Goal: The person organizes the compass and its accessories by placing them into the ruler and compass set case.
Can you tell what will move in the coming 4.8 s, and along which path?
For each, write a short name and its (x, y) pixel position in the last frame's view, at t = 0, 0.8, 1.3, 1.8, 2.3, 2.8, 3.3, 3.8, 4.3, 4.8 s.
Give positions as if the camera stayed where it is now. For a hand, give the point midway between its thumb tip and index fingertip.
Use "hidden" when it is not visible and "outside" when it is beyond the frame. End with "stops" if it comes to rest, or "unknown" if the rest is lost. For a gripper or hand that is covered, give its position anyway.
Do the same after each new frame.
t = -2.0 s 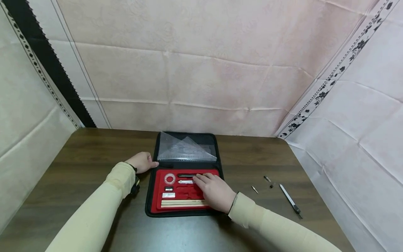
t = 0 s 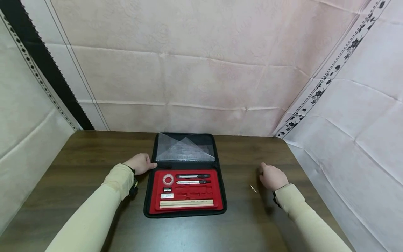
black and silver compass attachment: hidden hidden hidden (217, 182) (205, 188) (194, 195) stops
right hand: (259, 171) (260, 172) (242, 170) (216, 184) (194, 196) (192, 198) (195, 199) (197, 200) (226, 179) (263, 177)

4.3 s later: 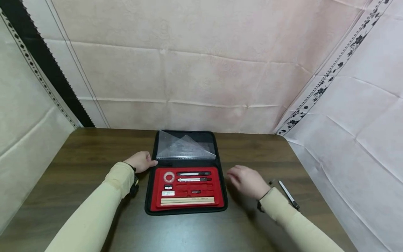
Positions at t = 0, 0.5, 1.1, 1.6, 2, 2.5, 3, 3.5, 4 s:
short black compass attachment: (271, 183) hidden hidden hidden hidden hidden (221, 174) hidden hidden
right hand: (226, 177) (264, 175) (271, 177) (270, 177) (269, 176) (264, 172) (218, 175) (188, 193) (178, 195)

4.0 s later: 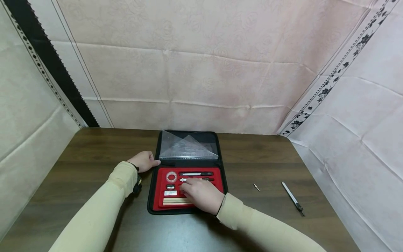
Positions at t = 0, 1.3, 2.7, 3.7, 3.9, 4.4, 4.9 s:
right hand: (180, 195) (187, 198) (254, 186) (253, 185) (244, 184) (214, 194) (210, 195)

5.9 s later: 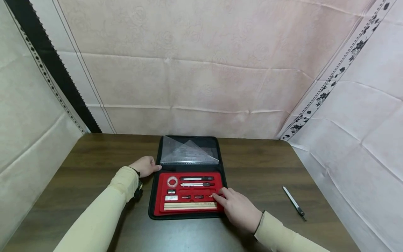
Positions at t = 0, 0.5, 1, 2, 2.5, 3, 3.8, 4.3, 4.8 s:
long silver and black compass: (295, 202) (295, 202) (295, 202) (295, 202) (295, 202) (290, 195) (286, 189) (283, 190) (220, 178)
right hand: (214, 204) (217, 202) (219, 202) (215, 203) (234, 188) unknown

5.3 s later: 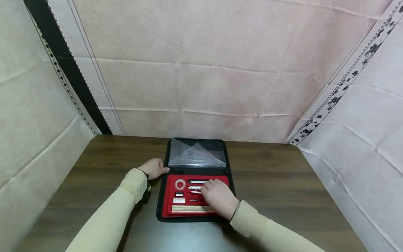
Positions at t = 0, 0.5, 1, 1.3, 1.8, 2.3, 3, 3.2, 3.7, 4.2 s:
right hand: (202, 196) (202, 199) (211, 203) (211, 202) (220, 190) (218, 193) (211, 197) (211, 197) (214, 198) (214, 198)

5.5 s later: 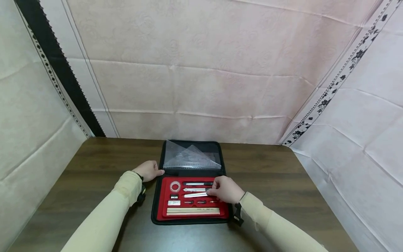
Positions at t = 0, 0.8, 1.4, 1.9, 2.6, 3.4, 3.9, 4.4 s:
right hand: (209, 193) (208, 194) (226, 165) (223, 169) (223, 170) (224, 173) (224, 172) (225, 167)

